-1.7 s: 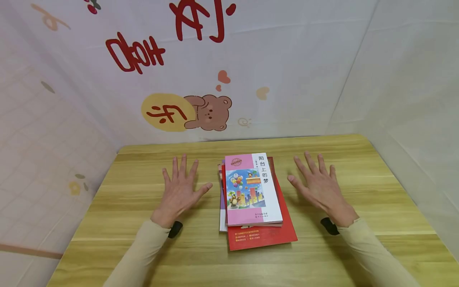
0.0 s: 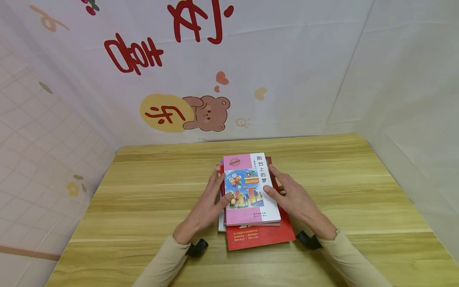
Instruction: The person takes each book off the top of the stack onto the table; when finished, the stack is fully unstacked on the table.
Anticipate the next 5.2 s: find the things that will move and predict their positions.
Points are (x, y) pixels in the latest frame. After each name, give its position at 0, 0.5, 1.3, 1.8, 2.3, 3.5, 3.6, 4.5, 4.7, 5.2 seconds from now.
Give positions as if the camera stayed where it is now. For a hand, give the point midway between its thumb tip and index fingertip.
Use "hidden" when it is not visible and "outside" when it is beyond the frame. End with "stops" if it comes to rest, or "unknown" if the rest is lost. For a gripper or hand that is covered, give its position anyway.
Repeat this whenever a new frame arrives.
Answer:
pink and white book: (250, 188) (253, 188) (266, 191) (277, 189) (292, 173) (302, 156) (302, 155) (299, 153) (297, 154) (293, 158)
right hand: (268, 179) (266, 183) (278, 186) (293, 180) (311, 167) (322, 150) (321, 149) (315, 147) (313, 147) (307, 152)

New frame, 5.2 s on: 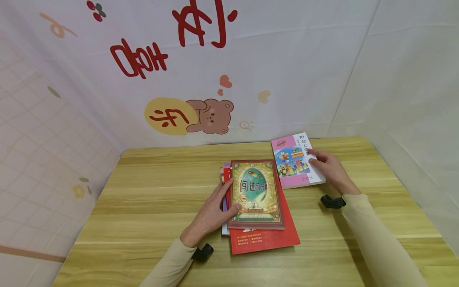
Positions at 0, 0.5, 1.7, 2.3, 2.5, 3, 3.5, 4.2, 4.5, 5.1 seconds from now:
brown book with gold and teal cover: (255, 193) (255, 193) (255, 193) (255, 193) (249, 192) (253, 192) (262, 196) (273, 196) (280, 195) (286, 196)
right hand: (311, 154) (312, 158) (285, 182) (276, 187) (274, 187) (271, 189) (278, 189) (287, 187) (292, 183) (302, 179)

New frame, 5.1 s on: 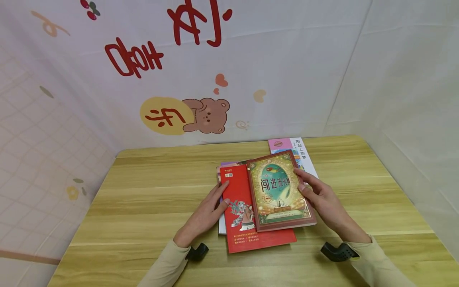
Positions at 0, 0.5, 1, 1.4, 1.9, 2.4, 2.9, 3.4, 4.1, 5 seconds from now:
brown book with gold and teal cover: (279, 190) (287, 186) (299, 181) (306, 176) (317, 169) (330, 162) (337, 157) (341, 152) (339, 152) (334, 158)
right hand: (298, 178) (308, 174) (320, 169) (329, 164) (342, 158) (355, 152) (362, 147) (367, 142) (361, 141) (356, 149)

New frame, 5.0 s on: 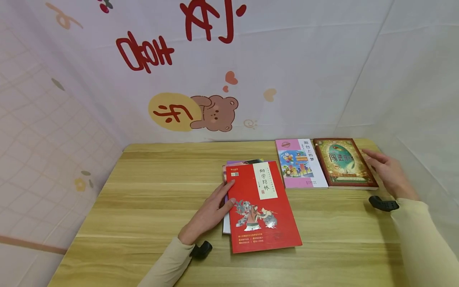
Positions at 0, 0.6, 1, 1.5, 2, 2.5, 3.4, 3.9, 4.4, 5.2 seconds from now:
large red book: (261, 205) (261, 205) (261, 205) (261, 206) (268, 208) (278, 206) (302, 209) (325, 211) (344, 214) (373, 225)
right hand: (366, 153) (341, 163) (310, 179) (282, 186) (279, 189) (294, 186) (323, 186) (350, 189) (371, 193) (404, 205)

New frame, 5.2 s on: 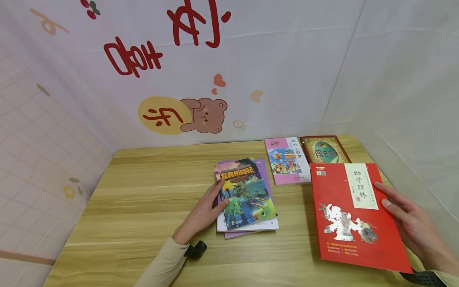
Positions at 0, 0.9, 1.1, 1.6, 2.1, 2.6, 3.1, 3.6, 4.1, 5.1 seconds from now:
large red book: (356, 214) (360, 226) (358, 227) (357, 227) (360, 222) stops
right hand: (383, 193) (384, 206) (381, 206) (375, 208) (375, 208) (378, 206) (381, 205) (356, 193) (322, 184) (278, 183)

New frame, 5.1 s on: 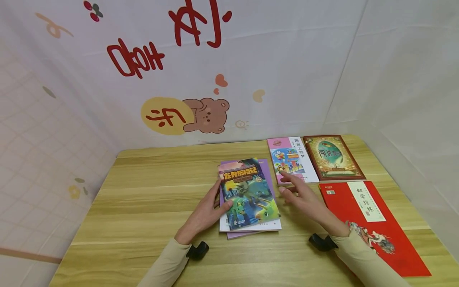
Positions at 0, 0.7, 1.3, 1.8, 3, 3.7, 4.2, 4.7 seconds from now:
green dragon comic book: (249, 193) (252, 194) (255, 195) (259, 197) (272, 198) (283, 202) (293, 203) (303, 204)
right hand: (280, 183) (265, 181) (265, 183) (271, 185) (286, 189) (297, 191) (310, 192) (321, 194)

